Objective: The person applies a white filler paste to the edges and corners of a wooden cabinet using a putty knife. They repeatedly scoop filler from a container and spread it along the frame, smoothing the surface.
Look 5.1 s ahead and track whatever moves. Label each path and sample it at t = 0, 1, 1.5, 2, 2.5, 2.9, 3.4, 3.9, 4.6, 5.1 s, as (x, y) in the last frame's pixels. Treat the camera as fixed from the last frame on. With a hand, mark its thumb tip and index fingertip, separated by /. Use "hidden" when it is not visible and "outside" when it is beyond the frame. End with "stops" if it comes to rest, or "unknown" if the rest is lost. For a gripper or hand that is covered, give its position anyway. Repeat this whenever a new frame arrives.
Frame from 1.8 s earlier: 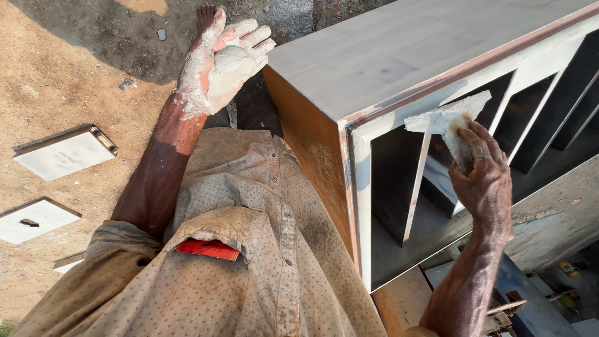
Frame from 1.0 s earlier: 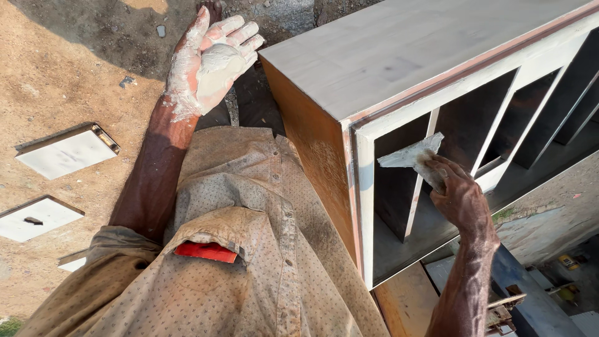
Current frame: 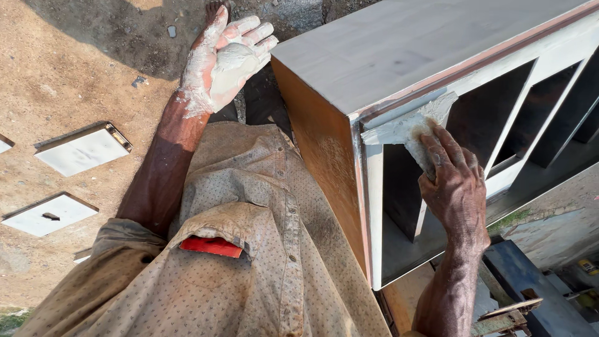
wide metal putty knife: (416, 129) (482, 133) (457, 105) (484, 96) (474, 96) (502, 106) (467, 102) (531, 132) (319, 35) (427, 31)
lump of white filler putty: (233, 65) (235, 62) (242, 77) (250, 76) (243, 74) (258, 73) (248, 70) (299, 69) outside outside
left hand: (215, 14)/(258, 20) (223, 12)/(262, 17) (235, 29)/(266, 35) (239, 27)/(272, 34) (229, 29)/(263, 34) (247, 26)/(278, 33) (233, 26)/(268, 30) (300, 28)/(326, 23) outside outside
right hand: (428, 181)/(425, 137) (474, 175)/(489, 143) (445, 146)/(462, 116) (495, 146)/(497, 104) (488, 141)/(486, 100) (504, 148)/(514, 115) (479, 145)/(482, 108) (508, 170)/(530, 146) (292, 91)/(326, 43) (399, 90)/(414, 48)

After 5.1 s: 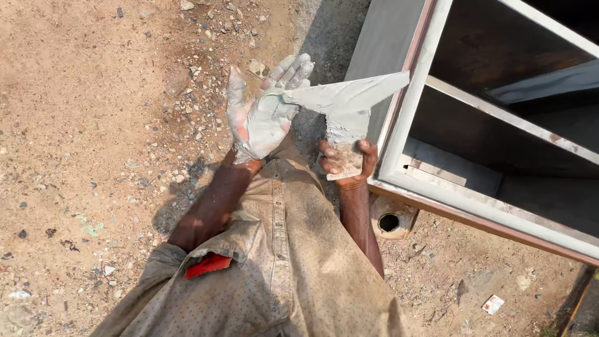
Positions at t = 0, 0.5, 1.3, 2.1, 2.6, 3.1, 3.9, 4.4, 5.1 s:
wide metal putty knife: (347, 112) (529, 68) (331, 103) (404, 46) (395, 81) (360, 164) (321, 52) (411, 13) outside
lump of white filler putty: (271, 112) outside outside outside outside outside outside outside outside
left hand: (228, 68)/(291, 59) outside outside outside outside outside/(454, 36) (441, 20)/(404, 48) outside outside
right hand: (371, 147)/(352, 124) (496, 87)/(528, 84) (321, 73)/(324, 110) (403, 12)/(400, 41) (395, 51)/(392, 75) (356, 133)/(355, 159) (296, 25)/(317, 45) outside/(411, 16) outside

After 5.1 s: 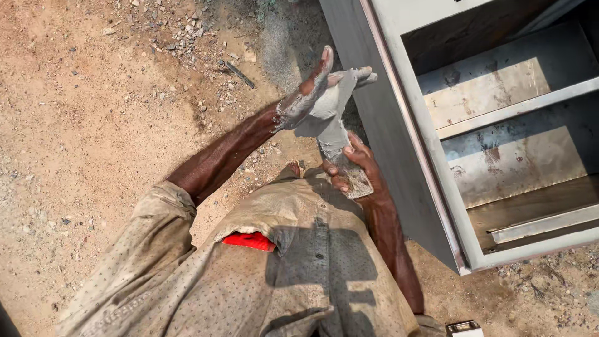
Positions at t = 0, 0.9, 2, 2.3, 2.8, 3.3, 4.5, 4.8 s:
wide metal putty knife: (332, 126) (330, 149) (490, 116) (471, 138) (474, 141) (458, 126) (456, 117) (511, 95)
lump of white filler putty: (324, 103) (295, 126) (284, 167) (291, 178) (298, 177) (300, 175) (309, 172) (298, 176)
left hand: (319, 51)/(357, 66) (260, 97)/(298, 80) (269, 149)/(281, 149) (276, 166)/(286, 161) (290, 166)/(293, 155) (286, 163)/(297, 149) (291, 162)/(305, 145) (279, 161)/(290, 165)
right hand: (352, 148)/(339, 132) (340, 188)/(337, 150) (546, 137)/(493, 115) (515, 141)/(475, 138) (523, 139)/(475, 137) (517, 125)/(467, 124) (505, 110)/(468, 117) (585, 87)/(515, 90)

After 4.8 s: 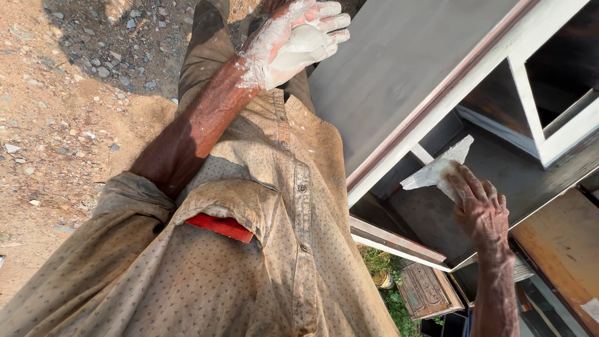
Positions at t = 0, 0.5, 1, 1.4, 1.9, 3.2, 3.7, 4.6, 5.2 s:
wide metal putty knife: (442, 170) (434, 132) (439, 127) (473, 133) (447, 128) (327, 57) (364, 53) (461, 117) (481, 111)
lump of white filler putty: (301, 47) (285, 43) (298, 47) (302, 45) (297, 51) (344, 16) outside (289, 3) (305, 26)
left hand: outside/(310, 21) outside/(319, 4) (298, 2)/(324, 13) outside/(339, 5) (302, 14)/(316, 22) (293, 3)/(350, 9) outside outside outside
right hand: (460, 205)/(449, 173) (443, 160)/(441, 138) (456, 164)/(451, 138) (482, 177)/(479, 142) (472, 159)/(456, 136) (315, 118)/(342, 77) (336, 105)/(364, 61) (474, 156)/(470, 126) (490, 156)/(493, 121)

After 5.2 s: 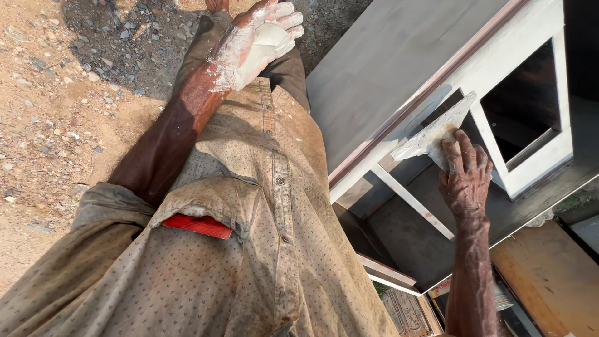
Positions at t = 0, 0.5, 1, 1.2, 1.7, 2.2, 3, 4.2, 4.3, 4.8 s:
wide metal putty knife: (438, 134) (425, 130) (430, 144) (466, 130) (439, 112) (448, 103) (464, 151) (466, 82) (468, 92) (480, 79)
left hand: (266, 2)/(285, 7) (263, 9)/(287, 10) (261, 6)/(288, 9) outside/(290, 4) (257, 3)/(283, 4) outside/(272, 7) (266, 7)/(281, 7) outside/(291, 1) outside/(296, 7) (273, 4)/(290, 11)
right hand: (446, 177)/(447, 144) (446, 160)/(434, 135) (453, 173)/(441, 148) (470, 170)/(474, 134) (451, 147)/(450, 121) (473, 127)/(460, 106) (483, 183)/(473, 150) (488, 123)/(479, 91) (491, 123)/(483, 99) (512, 103)/(496, 83)

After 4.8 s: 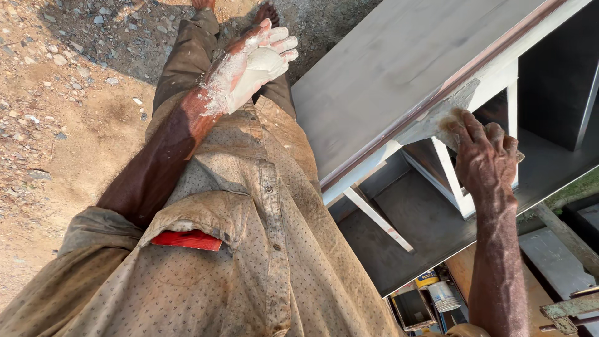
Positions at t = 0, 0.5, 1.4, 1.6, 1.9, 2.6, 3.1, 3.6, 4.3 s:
wide metal putty knife: (440, 119) (435, 120) (479, 151) (386, 137) (303, 62) (417, 114) (485, 183) (354, 155) (445, 45)
lump of white filler putty: (263, 65) (261, 65) (288, 61) (312, 77) (329, 13) outside outside (557, 50) outside
left hand: (259, 34)/(276, 40) (257, 27)/(283, 31) (293, 20)/(319, 29) (310, 19)/(350, 50) outside/(367, 8) outside outside (584, 78)/(514, 81) outside/(566, 44)
right hand: (463, 144)/(452, 125) (454, 142)/(446, 124) (458, 186)/(478, 159) (381, 176)/(370, 142) (274, 113)/(315, 86) (392, 141)/(407, 115) (481, 179)/(468, 183) (376, 118)/(350, 143) outside/(452, 41)

